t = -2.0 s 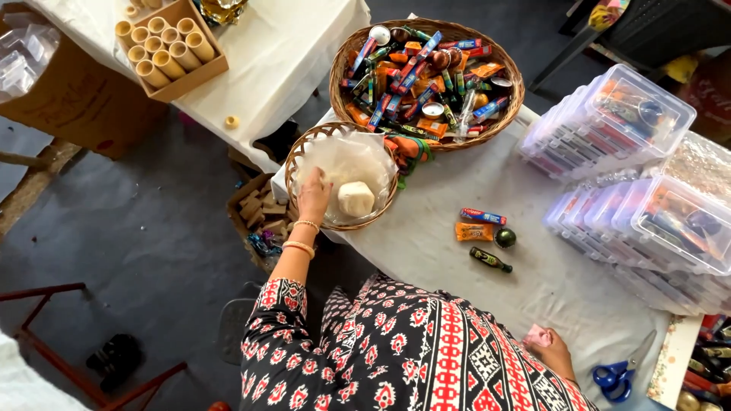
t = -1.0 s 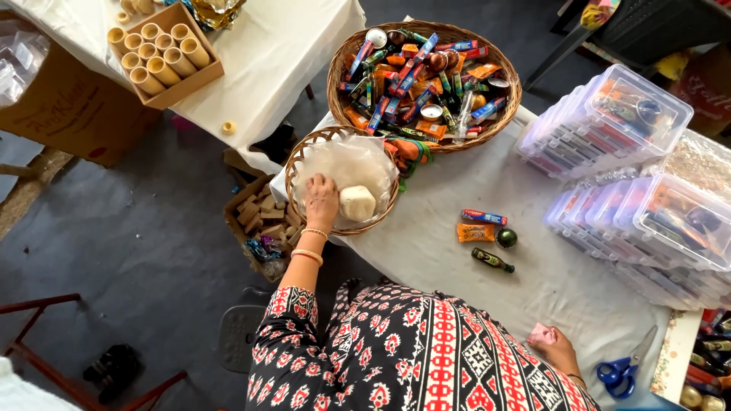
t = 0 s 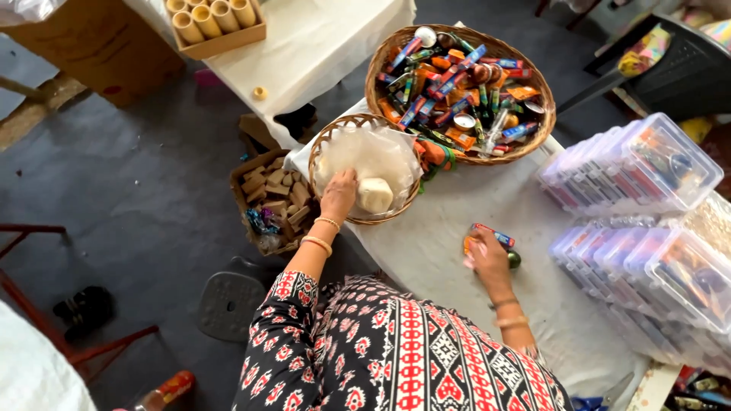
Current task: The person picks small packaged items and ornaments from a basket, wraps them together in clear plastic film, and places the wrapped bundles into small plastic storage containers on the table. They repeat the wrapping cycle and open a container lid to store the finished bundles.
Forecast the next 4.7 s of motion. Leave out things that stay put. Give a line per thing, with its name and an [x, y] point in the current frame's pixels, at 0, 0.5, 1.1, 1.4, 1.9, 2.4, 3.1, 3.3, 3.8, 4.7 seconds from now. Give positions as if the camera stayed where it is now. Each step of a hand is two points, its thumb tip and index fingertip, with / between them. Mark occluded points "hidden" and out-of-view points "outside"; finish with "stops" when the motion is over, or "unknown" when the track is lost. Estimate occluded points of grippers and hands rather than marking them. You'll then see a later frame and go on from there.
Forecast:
pink cloth: [471, 256] [441, 239] [405, 219] [406, 209] [418, 221] [430, 232] [500, 327] [507, 339] [586, 376] [575, 370]
cream-white faceted weight: [375, 195] [371, 193] [400, 183] [401, 172] [364, 192] stops
small clear plastic bag: hidden hidden hidden [337, 170] [326, 166] [396, 201] [515, 274] [522, 280] [534, 295] [539, 298]
left hand: [356, 181]/[354, 178] [354, 186]/[354, 182] [353, 178]/[349, 173] [332, 171]/[326, 168] [315, 177]/[304, 168] [372, 199]/[374, 202] [495, 254]/[493, 256] [505, 255]/[504, 259] [516, 266]/[509, 269] [518, 266]/[513, 271]
right hand: [471, 244]/[472, 237] [358, 214]/[372, 179] [392, 188]/[398, 179] [390, 177]/[403, 163] [357, 211]/[367, 172] [422, 208]/[419, 197] [517, 304]/[513, 302] [531, 319]/[526, 315] [599, 346]/[594, 340] [562, 323]/[563, 320]

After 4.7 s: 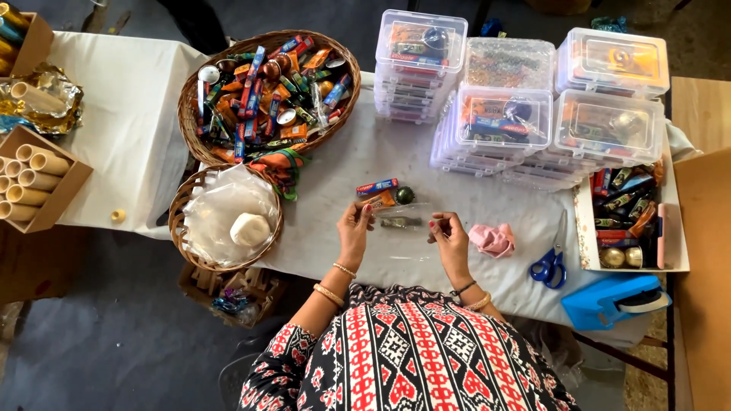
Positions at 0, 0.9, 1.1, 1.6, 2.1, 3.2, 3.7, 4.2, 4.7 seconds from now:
small clear plastic bag: [402, 217] [400, 212] [400, 211] [400, 210] [397, 219] [392, 221] [389, 215] [383, 257] [370, 233]
left hand: [369, 206]/[371, 211] [367, 203]/[368, 209] [367, 202]/[368, 210] [368, 202]/[369, 210] [371, 203]/[371, 208] [375, 214]/[376, 207] [370, 219]/[359, 199] [379, 273]/[392, 232] [357, 255]/[350, 208]
right hand: [430, 223]/[432, 219] [425, 223]/[432, 221] [426, 221]/[432, 218] [427, 220]/[432, 215] [406, 232]/[406, 219] [426, 219]/[392, 207] [420, 222]/[381, 223] [388, 248]/[376, 238] [405, 234]/[405, 218]

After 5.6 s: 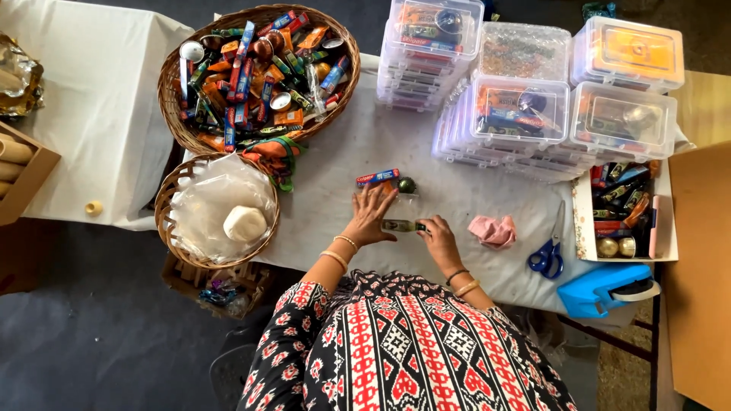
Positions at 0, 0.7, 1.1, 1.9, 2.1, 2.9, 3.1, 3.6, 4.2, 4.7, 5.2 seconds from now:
small dark green bottle: [402, 226] [391, 231] [390, 231] [393, 231] [393, 231] [390, 228] [390, 228] [387, 229] [387, 231] [392, 228] [392, 228]
red and blue mini toothpaste: [377, 177] [377, 177] [377, 177] [377, 177] [383, 179] [448, 208] [442, 225] [392, 219] [389, 222] [395, 218] [395, 218]
small orange packet: [383, 188] [383, 188] [383, 188] [383, 188] [383, 188] [383, 188] [383, 188] [383, 188] [383, 188] [385, 193] [360, 192]
left hand: [394, 239]/[394, 189] [366, 230]/[367, 207] [369, 228]/[372, 204] [375, 229]/[372, 209] [373, 233]/[370, 213] [366, 237]/[366, 219] [366, 237]/[366, 219] [367, 238]/[364, 219] [362, 230]/[361, 215] [369, 204]/[367, 194] [350, 197]/[344, 195]
right hand: [418, 232]/[419, 220] [414, 229]/[408, 223] [408, 231]/[404, 223] [429, 202]/[430, 201] [410, 182]/[409, 171] [459, 219]/[463, 208] [453, 232]/[455, 222] [416, 222]/[409, 212] [417, 225]/[414, 210] [445, 243]/[444, 233] [449, 240]/[447, 233]

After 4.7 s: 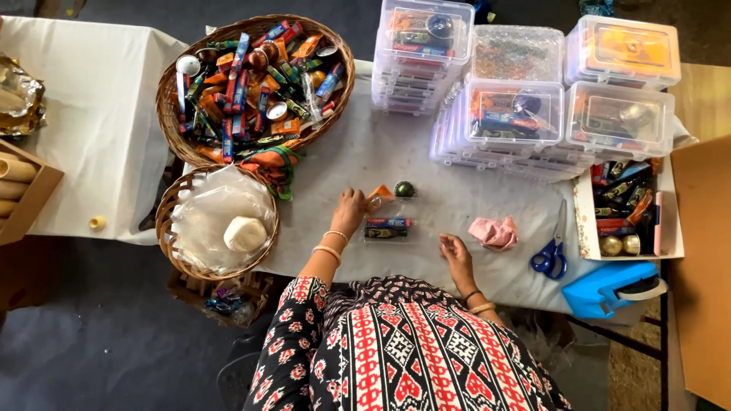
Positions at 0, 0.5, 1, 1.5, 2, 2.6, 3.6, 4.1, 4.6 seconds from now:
small orange packet: [379, 196] [352, 196] [410, 245] [418, 212] [393, 208] [381, 207] [381, 208] [378, 211] [374, 211]
small round dark green jar: [404, 190] [404, 190] [404, 190] [404, 190] [404, 190] [404, 190] [432, 216] [398, 212] [394, 211]
left hand: [365, 207]/[363, 198] [346, 201]/[339, 199] [389, 245]/[387, 235] [374, 250]/[373, 229] [372, 253]/[371, 231] stops
right hand: [443, 244]/[442, 234] [446, 241]/[444, 234] [421, 241]/[418, 230] [432, 212]/[434, 208] [427, 209]/[416, 208] [418, 203]/[405, 206] [426, 227]/[436, 207] [412, 218]/[410, 207] [400, 223]/[398, 220]

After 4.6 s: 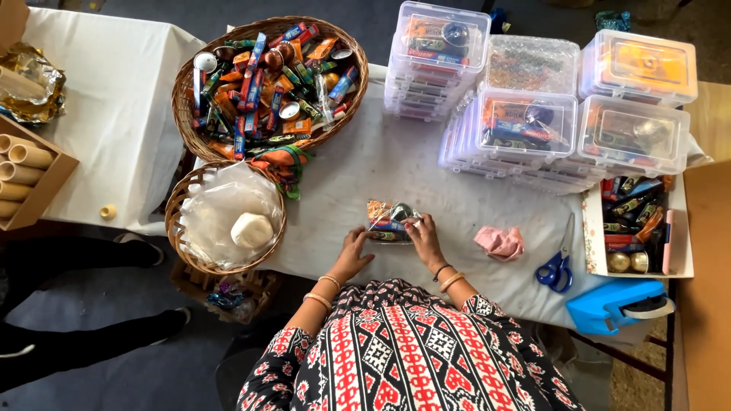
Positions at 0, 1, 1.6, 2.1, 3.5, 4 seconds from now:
pink cloth: [499, 243] [499, 243] [499, 243] [468, 234] [450, 221] [427, 208]
left hand: [373, 257]/[374, 232] [373, 257]/[375, 232] [374, 256]/[375, 232] [368, 258]/[376, 235] [368, 256]/[378, 237] [369, 235]/[371, 226]
right hand: [406, 224]/[405, 221] [414, 223]/[416, 221] [429, 225]/[439, 215] [470, 226]/[470, 216] [451, 222]/[448, 209] [425, 207]/[424, 202]

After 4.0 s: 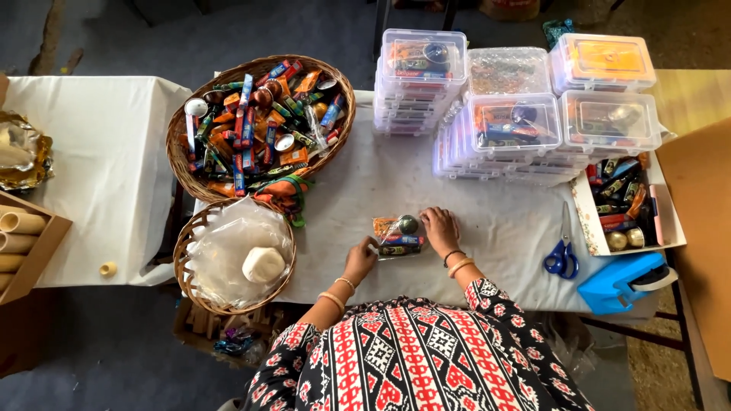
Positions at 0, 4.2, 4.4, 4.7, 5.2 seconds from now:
pink cloth: [427, 218] [505, 263] [505, 263] [505, 263] [499, 250]
small clear plastic bag: [399, 237] [383, 209] stops
small dark green bottle: [399, 250] [377, 222] stops
red and blue mini toothpaste: [401, 241] [384, 213] stops
small orange packet: [386, 227] [380, 198] stops
small round dark green jar: [408, 225] [401, 198] stops
empty clear plastic container: hidden hidden hidden [541, 221] [445, 239]
left hand: [375, 254]/[376, 246] [395, 285]/[394, 275] [441, 261]/[438, 251] [486, 257]/[485, 239] [436, 255]/[431, 236]

